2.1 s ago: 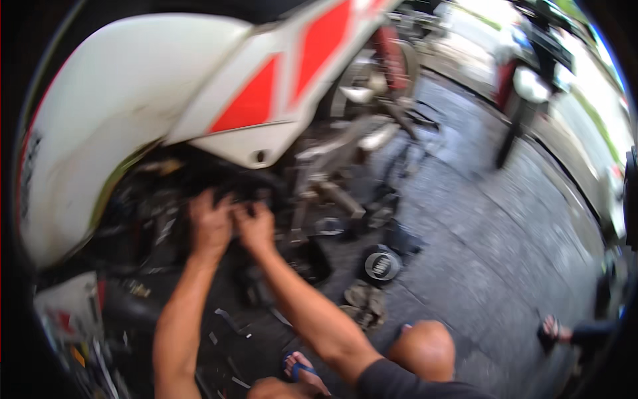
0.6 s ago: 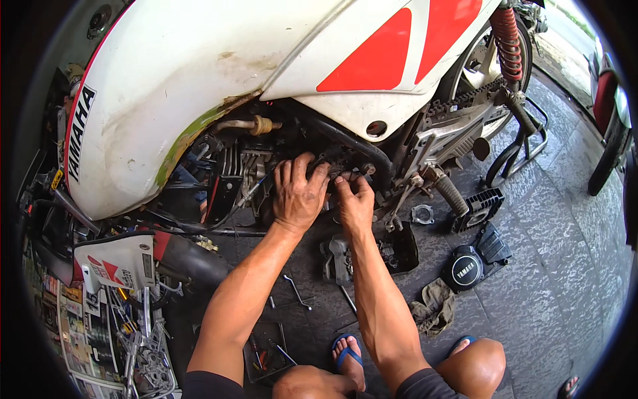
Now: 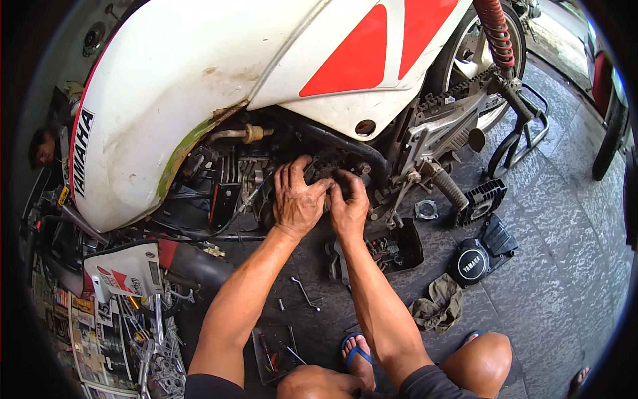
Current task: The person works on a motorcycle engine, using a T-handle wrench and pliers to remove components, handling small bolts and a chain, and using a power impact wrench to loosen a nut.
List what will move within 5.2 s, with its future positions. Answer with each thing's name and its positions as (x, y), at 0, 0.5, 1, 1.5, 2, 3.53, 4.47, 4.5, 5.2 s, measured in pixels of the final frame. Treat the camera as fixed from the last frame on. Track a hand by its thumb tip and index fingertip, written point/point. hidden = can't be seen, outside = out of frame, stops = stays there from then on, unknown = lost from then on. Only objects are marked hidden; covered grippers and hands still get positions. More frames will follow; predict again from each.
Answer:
left hand: (324, 186)/(329, 178) (322, 183)/(322, 158) (331, 182)/(323, 159) (324, 181)/(314, 160) (326, 178)/(314, 156) (333, 186)/(321, 187) (339, 202)/(337, 205) (345, 205)/(342, 207) (338, 289)/(332, 281)
right hand: (336, 182)/(339, 176) (354, 236)/(357, 234) (417, 242)/(425, 237) (349, 174)/(347, 179) (343, 169)/(347, 175) (344, 185)/(350, 183) (371, 268)/(374, 275) (376, 266)/(378, 272) (424, 304)/(436, 292)

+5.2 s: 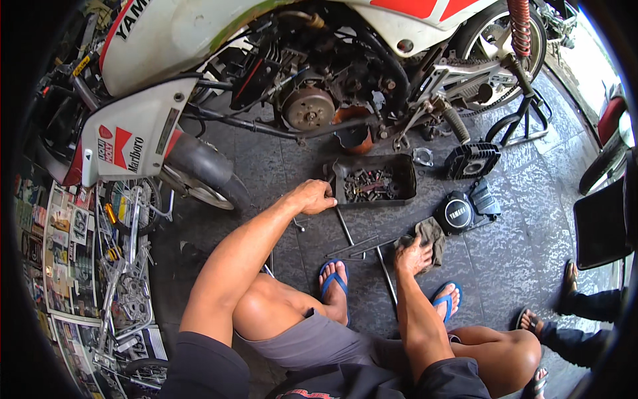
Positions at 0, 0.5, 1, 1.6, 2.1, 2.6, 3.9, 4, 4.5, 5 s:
dirty olive-grey rag: (428, 240) (418, 232) (419, 232) (406, 243) (402, 238) (418, 252) (404, 254) (405, 251) (405, 253) (417, 256)
left hand: (334, 201)/(327, 195) (378, 222)/(368, 213) (412, 226)/(411, 234) (399, 225)/(411, 227) (406, 230)/(405, 233) (418, 253)/(417, 251) (398, 238)/(400, 244) (402, 242)/(408, 244) (403, 230)/(409, 243) (315, 176)/(304, 184)
right hand: (406, 245)/(419, 235) (434, 220)/(426, 223) (426, 234)/(421, 232) (407, 241)/(402, 248) (407, 237)/(399, 236) (433, 241)/(426, 241) (407, 243)/(408, 242) (408, 243)/(408, 239) (420, 229)/(413, 234) (430, 228)/(439, 231)

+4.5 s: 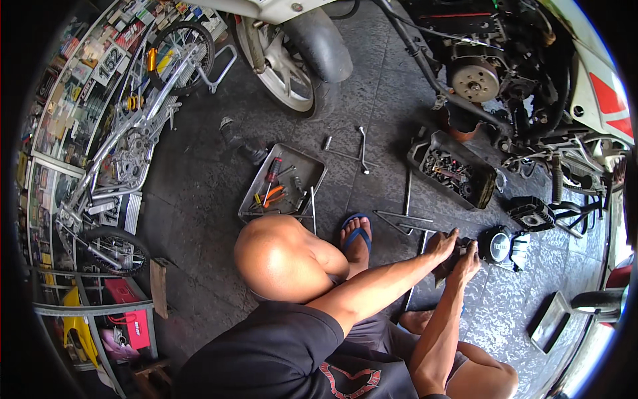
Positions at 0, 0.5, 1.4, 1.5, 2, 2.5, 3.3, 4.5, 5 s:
orange-handled pliers: (273, 195) (270, 187) (266, 172) (266, 167) (440, 142) (476, 92) (490, 85) (521, 87) (509, 101)
left hand: (461, 233)/(455, 247) (441, 139)/(420, 136) (272, 180)/(268, 176) (263, 169)/(263, 168) (427, 192)/(426, 177) (460, 116)/(452, 97) (491, 86)/(485, 83) (514, 72)/(511, 91) (505, 80)/(502, 97)
right hand: (477, 243)/(467, 242) (477, 246)/(478, 252) (466, 251)/(479, 256) (457, 243)/(467, 244) (440, 160)/(427, 151) (470, 112)/(466, 98) (484, 111)/(486, 93) (531, 89)/(522, 84) (510, 123)/(507, 106)

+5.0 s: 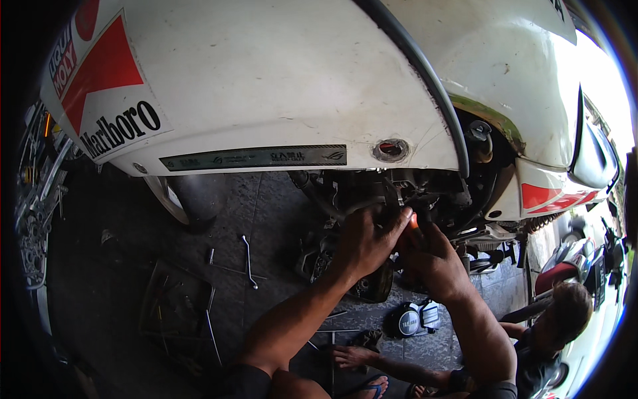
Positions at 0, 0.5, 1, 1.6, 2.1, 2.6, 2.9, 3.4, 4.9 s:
orange-handled pliers: (409, 218) (399, 215) (388, 199) (397, 207) (399, 202) (356, 314) (326, 346) (329, 334) (415, 219)
left hand: (408, 207)/(401, 220) (405, 199)/(401, 219) (385, 193)/(387, 202) (368, 204)/(369, 204) (370, 215)/(365, 185) (387, 187)/(399, 170) (365, 152)/(378, 136) (345, 130)/(358, 115) (363, 165)/(404, 130)
right hand: (410, 256)/(406, 225) (403, 255)/(394, 236) (389, 245)/(385, 221) (396, 247)/(390, 213) (374, 241)/(378, 210) (332, 331)/(331, 323) (307, 351)/(306, 345) (306, 340)/(304, 330) (336, 224)/(351, 208)

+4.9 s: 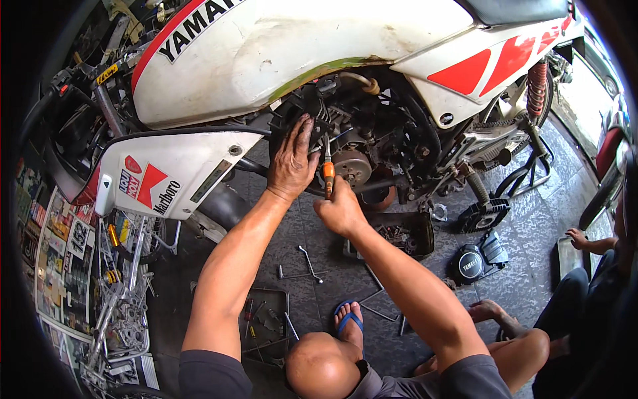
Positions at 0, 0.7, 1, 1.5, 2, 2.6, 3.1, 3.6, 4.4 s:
orange-handled pliers: (328, 168) (376, 320) (385, 317) (382, 313) (400, 314) stops
left hand: (317, 153)/(311, 118) (317, 152)/(312, 144) (323, 149)/(318, 136) (316, 147)/(311, 131) (322, 143)/(320, 127) (292, 143)/(295, 127) (300, 145)/(304, 129) (331, 149)/(333, 126) (329, 146)/(331, 129)
right hand: (321, 200)/(333, 185) (375, 333)/(375, 324) (383, 329)/(385, 323) (382, 323)/(380, 315) (415, 284)/(420, 283) (481, 265)/(485, 266) (477, 267)/(481, 264) (493, 267)/(496, 261) (491, 259)/(492, 250)

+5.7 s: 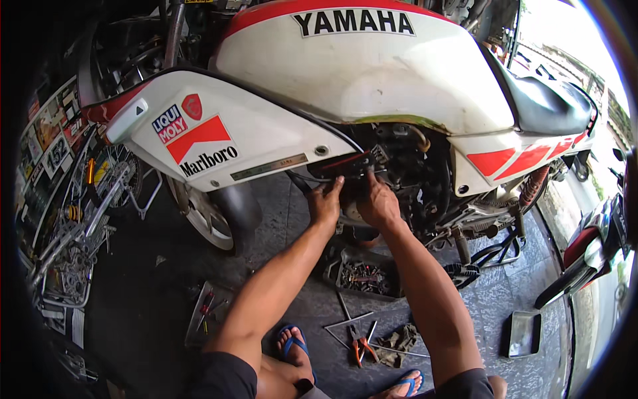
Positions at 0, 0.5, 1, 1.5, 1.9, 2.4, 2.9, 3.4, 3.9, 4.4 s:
clutch cable with metal adjuster: (344, 180) (338, 178) (334, 183) (338, 180) (335, 178) (335, 181) (336, 181) (334, 180) (333, 179) (330, 183)
left hand: (340, 177)/(342, 184) (311, 173)/(312, 193) (301, 172)/(303, 184) (306, 169)/(308, 185) (310, 170)/(312, 184) (309, 170)/(314, 180) (310, 169)/(314, 180) (309, 170)/(314, 180) (307, 170)/(312, 181) (298, 175)/(306, 185)
right hand: (366, 194)/(371, 168) (368, 195)/(369, 171) (367, 192)/(368, 169) (367, 189)/(373, 167) (363, 190)/(369, 170) (365, 188)/(374, 167) (366, 189)/(375, 168) (366, 188)/(374, 171) (366, 186)/(375, 170) (383, 234)/(386, 228)

